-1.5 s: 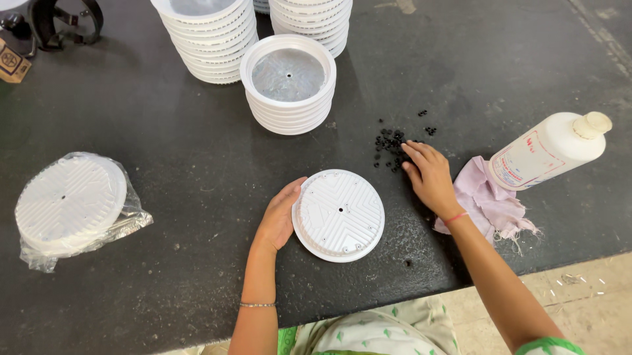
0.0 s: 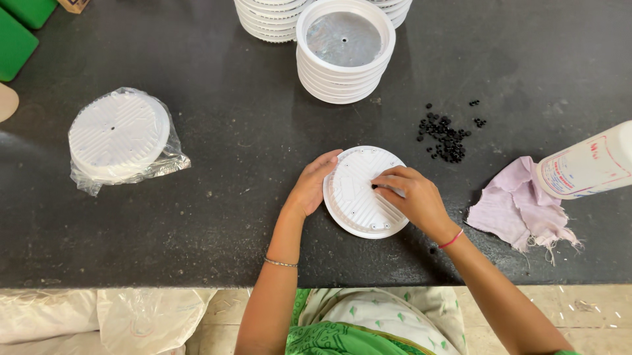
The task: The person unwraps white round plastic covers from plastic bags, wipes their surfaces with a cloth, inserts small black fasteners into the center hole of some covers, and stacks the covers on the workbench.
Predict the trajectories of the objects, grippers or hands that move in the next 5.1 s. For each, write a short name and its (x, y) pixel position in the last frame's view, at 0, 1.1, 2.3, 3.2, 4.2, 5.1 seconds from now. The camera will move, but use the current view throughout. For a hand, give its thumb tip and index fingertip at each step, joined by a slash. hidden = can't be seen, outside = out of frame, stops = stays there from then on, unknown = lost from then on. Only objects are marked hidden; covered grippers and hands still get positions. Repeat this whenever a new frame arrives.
white round plastic cover: (368, 191) (371, 192) (353, 50) (349, 28) stops
white round plastic cover: (118, 132) (118, 132) (118, 132) (130, 136) (275, 208) (260, 234)
white round plastic cover: hidden hidden hidden hidden (297, 196) (277, 220)
clear plastic bag: (125, 140) (125, 140) (125, 140) (129, 144) (280, 209) (266, 235)
left hand: (333, 160)/(343, 153) (335, 160)/(344, 153) (257, 157)/(236, 120) (188, 156)/(193, 148) (297, 205)/(279, 173) (253, 222)/(251, 221)
right hand: (379, 192)/(375, 183) (376, 191)/(366, 139) (397, 92)/(392, 78) (348, 114)/(339, 101) (314, 199)/(298, 171) (280, 220)/(272, 204)

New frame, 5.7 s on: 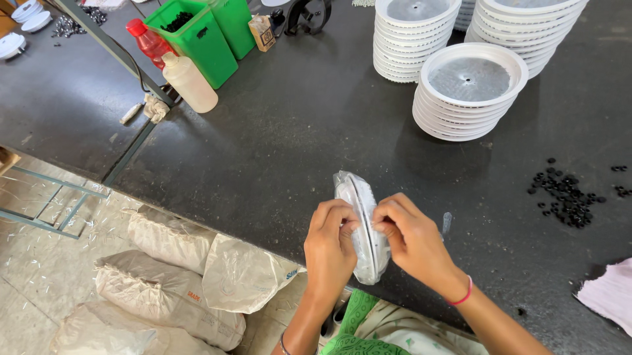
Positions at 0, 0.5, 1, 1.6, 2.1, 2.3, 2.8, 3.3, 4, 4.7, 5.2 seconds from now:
white round plastic cover: (355, 228) (363, 222) (363, 219) (402, 222) (414, 227) (408, 227) (485, 231) (461, 218) stops
white round plastic cover: (371, 226) (382, 222) (382, 218) hidden hidden hidden hidden hidden hidden hidden hidden
clear plastic bag: (361, 228) (374, 222) (373, 219) (423, 225) (437, 230) (425, 229) (398, 209) (397, 203) (390, 195) (374, 201) (374, 201)
small black fastener: hidden hidden hidden hidden hidden hidden hidden hidden (557, 214) (468, 214) (467, 213)
left hand: (348, 223)/(349, 219) (361, 221)/(346, 200) (355, 217)/(358, 213) (412, 194)/(412, 191) (396, 183)/(390, 172) (374, 179)/(368, 180) (338, 168)/(343, 168) (397, 190)/(382, 169) (382, 172)/(385, 167) (409, 176)/(400, 168) (413, 180)/(409, 168)
right hand: (386, 225)/(384, 220) (390, 231)/(396, 197) (392, 227)/(393, 217) (431, 222)/(437, 193) (462, 230)/(462, 223) (457, 230)/(452, 224) (542, 251)/(533, 243) (511, 255)/(511, 251) (557, 216)/(568, 212) (471, 220)/(468, 209) (481, 226)/(472, 211)

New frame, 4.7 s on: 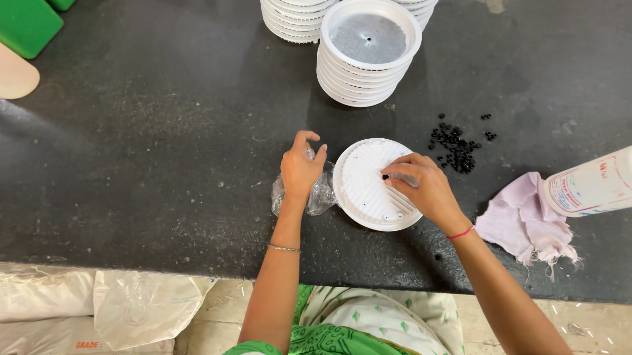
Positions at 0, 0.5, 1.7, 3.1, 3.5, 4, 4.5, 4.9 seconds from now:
white round plastic cover: (381, 182) (381, 182) (405, 199) (401, 88) (376, 17) (373, 25) stops
left hand: (324, 147)/(313, 140) (329, 152)/(323, 139) (330, 169)/(350, 164) (300, 142)/(305, 134) (302, 142)/(306, 134) (303, 141)/(306, 133) (302, 144)/(305, 136) (300, 144)/(304, 138)
right hand: (389, 183)/(385, 173) (398, 188)/(389, 174) (464, 196)/(458, 182) (410, 150)/(400, 135) (378, 65)/(374, 57) (378, 66)/(368, 55) (362, 221)/(357, 204) (373, 233)/(369, 211)

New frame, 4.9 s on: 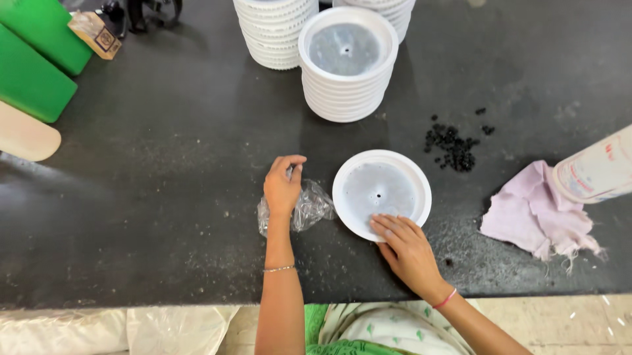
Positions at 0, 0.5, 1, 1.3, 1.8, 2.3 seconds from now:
white round plastic cover: (381, 195) (382, 194) (391, 179) (372, 194) (357, 205) (357, 205)
left hand: (299, 165)/(301, 158) (298, 167)/(300, 160) (295, 164)/(293, 154) (304, 159)/(305, 156) (329, 167)/(320, 173) (332, 167)/(324, 170)
right hand: (381, 244)/(373, 222) (374, 247)/(380, 210) (406, 218)/(403, 208) (422, 200)/(407, 188) (426, 179)/(429, 168) (438, 171)/(440, 163)

